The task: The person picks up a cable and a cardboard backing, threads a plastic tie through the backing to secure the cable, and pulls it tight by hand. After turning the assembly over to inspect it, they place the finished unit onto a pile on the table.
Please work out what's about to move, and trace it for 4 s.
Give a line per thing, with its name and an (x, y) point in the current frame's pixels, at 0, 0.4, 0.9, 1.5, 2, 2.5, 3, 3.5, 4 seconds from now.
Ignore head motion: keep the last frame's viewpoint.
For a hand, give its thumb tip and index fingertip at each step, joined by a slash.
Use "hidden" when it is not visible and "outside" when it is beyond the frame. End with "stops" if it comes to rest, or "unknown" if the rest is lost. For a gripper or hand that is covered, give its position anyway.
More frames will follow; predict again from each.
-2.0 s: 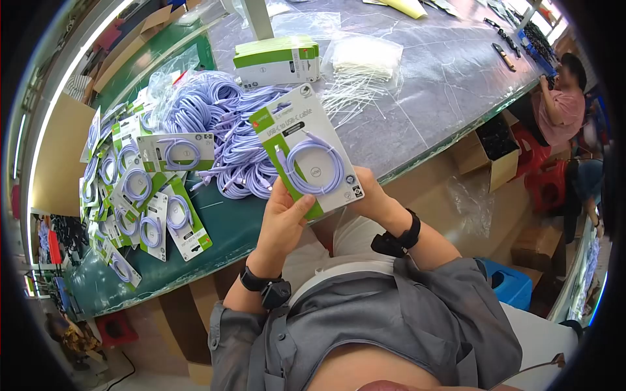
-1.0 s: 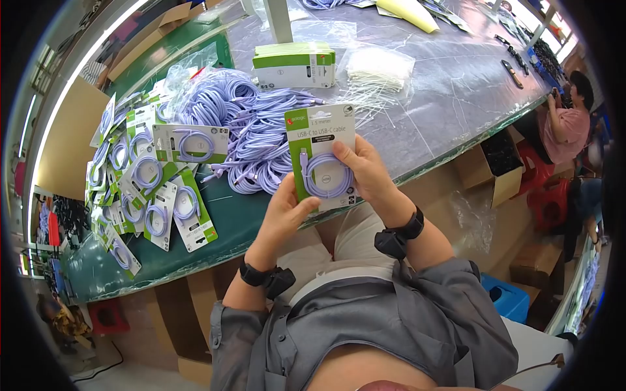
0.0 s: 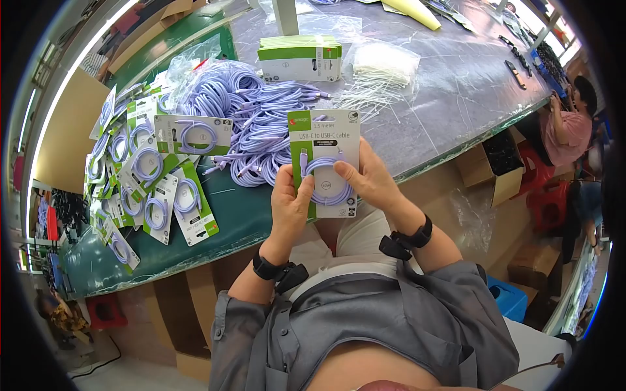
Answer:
purple cable on green-white card: (325, 163) (339, 179) (336, 175) (311, 156) (326, 159) (329, 185) (338, 192) (317, 160) (329, 175)
left hand: (310, 176)/(309, 169) (318, 190)/(318, 182) (315, 184)/(317, 179) (305, 174)/(299, 166) (300, 190)/(285, 169) (325, 178)/(336, 170) (333, 183)/(339, 177) (304, 176)/(278, 153) (334, 193)/(309, 174)
right hand: (336, 165)/(340, 137) (335, 169)/(324, 157) (331, 193)/(316, 179) (335, 163)/(343, 142) (351, 163)/(359, 137) (350, 186)/(347, 165) (358, 189)/(359, 177) (355, 169)/(358, 157) (345, 174)/(351, 154)

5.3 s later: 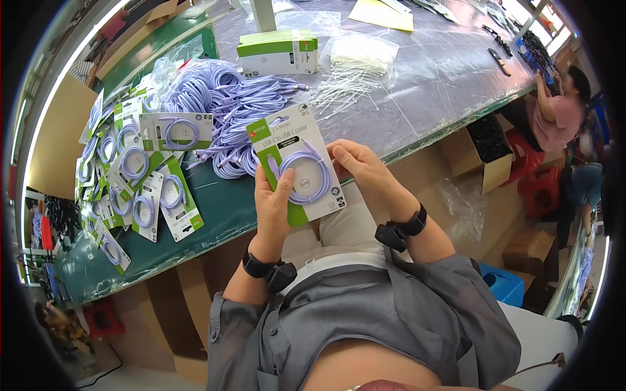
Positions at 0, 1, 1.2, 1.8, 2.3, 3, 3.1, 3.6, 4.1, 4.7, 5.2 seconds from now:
purple cable on green-white card: (296, 164) (312, 191) (312, 192) (314, 190) (315, 190) (315, 193) (312, 188) (305, 177) (270, 177) (141, 180) (145, 190)
left hand: (290, 170)/(284, 157) (306, 198)/(306, 176) (307, 199)/(304, 177) (309, 193)/(309, 175) (312, 194)/(313, 178) (308, 184)/(315, 176) (306, 182)/(312, 175) (304, 181)/(301, 168) (279, 210)/(277, 194) (155, 188)/(169, 197) (146, 199)/(161, 213)
right hand: (334, 151)/(321, 157) (345, 189)/(319, 168) (345, 194)/(320, 176) (346, 187)/(333, 175) (348, 167)/(345, 157) (337, 214)/(338, 210) (339, 215)/(341, 212) (325, 176)/(326, 157) (299, 158)/(294, 147) (281, 151)/(276, 145) (290, 135)/(291, 133)

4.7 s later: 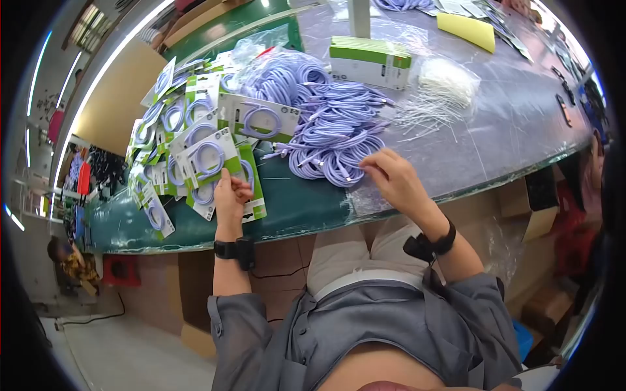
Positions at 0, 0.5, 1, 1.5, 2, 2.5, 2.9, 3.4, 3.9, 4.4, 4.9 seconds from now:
purple cable on green-white card: (208, 157) (210, 169) (206, 173) stops
purple cable on green-white card: (259, 119) (259, 119) (263, 120) (177, 101) (172, 122) stops
coiled purple cable: hidden hidden hidden hidden hidden hidden (355, 95) (358, 101) (382, 120) (383, 117) (378, 115)
left hand: (222, 169)/(235, 181) (211, 178)/(225, 195) (254, 117)/(263, 88) (162, 100)/(153, 83) (323, 197)/(316, 184) (277, 141)/(271, 140) (252, 151)/(245, 145) (371, 174)/(378, 181) (327, 156)/(340, 165) (360, 127)/(380, 130) (363, 132)/(370, 135)
right hand: (369, 167)/(366, 160) (379, 153)/(380, 150) (372, 153)/(373, 151) (373, 105)/(374, 104) (342, 93)/(338, 84) (336, 121)/(342, 117) (358, 106)/(360, 101) (391, 104)/(368, 102) (411, 115)/(388, 116) (411, 126)/(394, 119) (401, 162)/(406, 145)

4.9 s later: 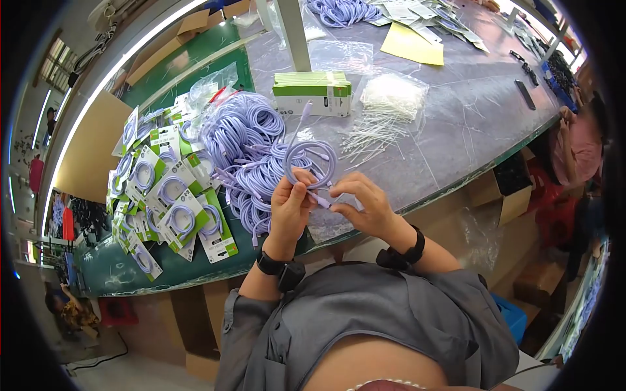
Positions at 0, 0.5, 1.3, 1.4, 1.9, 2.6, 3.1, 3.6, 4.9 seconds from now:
coiled purple cable: (310, 165) (317, 173) (333, 161) (334, 154) (372, 141) (382, 144) (360, 125) (347, 152) (329, 183)
green-white backing card: hidden hidden hidden hidden (328, 94) (326, 89) (347, 122) (334, 149) (328, 188)
left hand: (299, 182)/(306, 183) (307, 196)/(317, 194) (326, 180)/(334, 179) (328, 171)/(336, 170) (313, 102)/(311, 81) (301, 82)/(301, 70) (325, 104)/(329, 105) (339, 163)/(340, 163) (327, 195)/(329, 191)
right hand: (335, 204)/(336, 190) (331, 214)/(332, 207) (357, 175)/(353, 171) (359, 166)/(356, 161) (383, 151)/(380, 147) (396, 154)/(389, 146) (371, 135)/(362, 130) (359, 165)/(348, 163) (346, 208)/(346, 198)

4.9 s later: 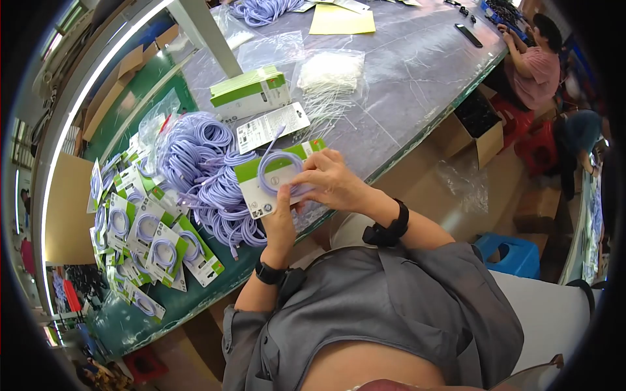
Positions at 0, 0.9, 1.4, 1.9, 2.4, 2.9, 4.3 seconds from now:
coiled purple cable: (282, 173) (252, 149) (256, 141) (261, 141) (267, 144) (273, 145) (212, 161)
green-white backing card: (282, 178) (266, 147) (278, 141) (280, 141) (284, 142) (291, 142) (225, 166)
white plastic tie: hidden (360, 157) (306, 174) (303, 172) (303, 173) (307, 174) (277, 185)
left hand: (283, 186)/(286, 181) (244, 160)/(248, 152) (253, 153)/(264, 144) (252, 154)/(266, 151) (259, 155)/(272, 155) (264, 155)/(280, 156) (241, 167)/(246, 173)
right hand: (306, 192)/(301, 183) (377, 154)/(375, 149) (330, 178)/(327, 174) (322, 175)/(321, 171) (322, 178)/(321, 173) (325, 178)/(323, 175) (312, 186)/(317, 183)

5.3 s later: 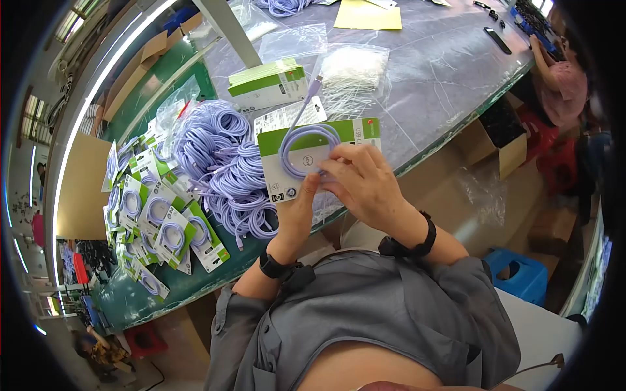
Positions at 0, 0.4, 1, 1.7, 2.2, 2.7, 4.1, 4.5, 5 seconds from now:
coiled purple cable: (309, 152) (307, 153) (364, 189) (395, 210) (376, 207) (359, 204) (316, 158) (320, 161) (340, 177)
green-white backing card: (319, 157) (311, 154) (342, 181) (359, 197) (369, 207) (337, 176) (309, 147) (311, 149) (331, 167)
white plastic tie: (304, 179) (312, 177) (322, 174) (307, 167) hidden hidden (331, 178) (332, 179) hidden
left hand: (309, 174)/(304, 160) (301, 174)/(295, 159) (335, 204)/(325, 183) (329, 205)/(314, 193) (337, 216)/(340, 216) (328, 198)/(319, 182) (311, 172)/(304, 157) (315, 173)/(305, 159) (330, 188)/(317, 172)
right hand: (334, 184)/(329, 169) (330, 190)/(321, 176) (334, 199)/(334, 194) (335, 209)/(324, 183) (327, 214)/(316, 181) (355, 208)/(355, 189) (338, 185)/(338, 181) (338, 184)/(340, 178) (342, 180)/(345, 169)

